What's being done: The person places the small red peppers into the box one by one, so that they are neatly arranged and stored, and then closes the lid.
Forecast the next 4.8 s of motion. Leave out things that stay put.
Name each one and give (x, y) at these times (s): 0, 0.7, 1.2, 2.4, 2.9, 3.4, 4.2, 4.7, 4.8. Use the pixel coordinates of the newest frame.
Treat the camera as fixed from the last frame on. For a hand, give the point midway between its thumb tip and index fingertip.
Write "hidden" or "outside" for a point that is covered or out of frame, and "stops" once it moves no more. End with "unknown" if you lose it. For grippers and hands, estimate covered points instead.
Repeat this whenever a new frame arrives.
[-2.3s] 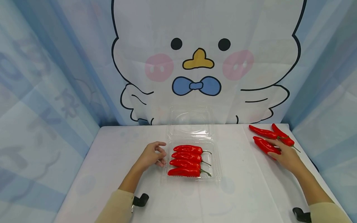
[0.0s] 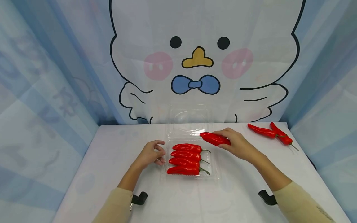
red chili pepper: (215, 139) (201, 140) (193, 142) (185, 143) stops
right hand: (217, 140) (204, 141) (196, 142) (187, 144) stops

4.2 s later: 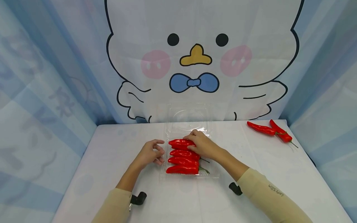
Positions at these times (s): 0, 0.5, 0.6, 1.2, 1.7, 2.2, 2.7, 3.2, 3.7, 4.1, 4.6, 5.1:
right hand: (187, 144) (187, 144) (187, 144) (194, 141) (206, 136) (225, 135) (243, 131) (255, 124) (256, 124) (260, 126) (262, 128) (260, 129)

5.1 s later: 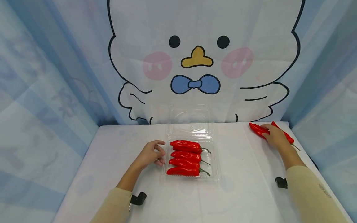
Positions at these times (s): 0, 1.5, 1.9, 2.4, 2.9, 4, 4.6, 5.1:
red chili pepper: (261, 131) (260, 132) (261, 133) (260, 135) (249, 136) (222, 136) (207, 138) (197, 144)
right hand: (262, 131) (263, 133) (264, 136) (262, 137) (252, 137) (225, 137) (211, 139) (200, 146)

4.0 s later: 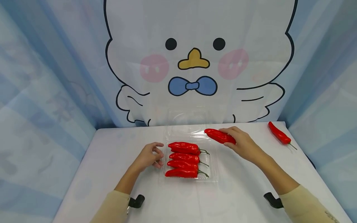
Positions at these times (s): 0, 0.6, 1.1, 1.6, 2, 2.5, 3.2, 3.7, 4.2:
red chili pepper: (220, 136) (205, 139) (195, 145) (190, 148) (186, 151) (184, 153) stops
right hand: (223, 138) (209, 140) (198, 147) (193, 150) (191, 153) (189, 154) stops

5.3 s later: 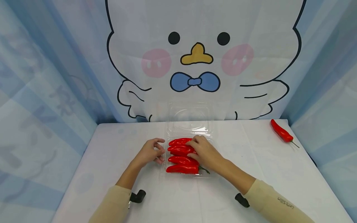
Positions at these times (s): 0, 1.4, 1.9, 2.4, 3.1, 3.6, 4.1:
right hand: (188, 151) (223, 139) (246, 135) (266, 130) (283, 127) (283, 129) (283, 130)

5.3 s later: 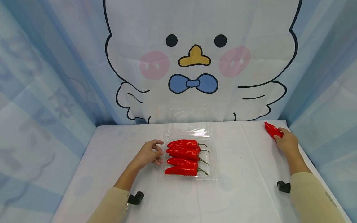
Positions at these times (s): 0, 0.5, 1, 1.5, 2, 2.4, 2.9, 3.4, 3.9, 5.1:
red chili pepper: (273, 131) (273, 131) (273, 132) (273, 131) (266, 130) (257, 129) (239, 130) (222, 132) (209, 137) (182, 152)
right hand: (278, 132) (277, 132) (277, 133) (277, 133) (271, 131) (261, 130) (244, 131) (228, 132) (214, 137) (187, 152)

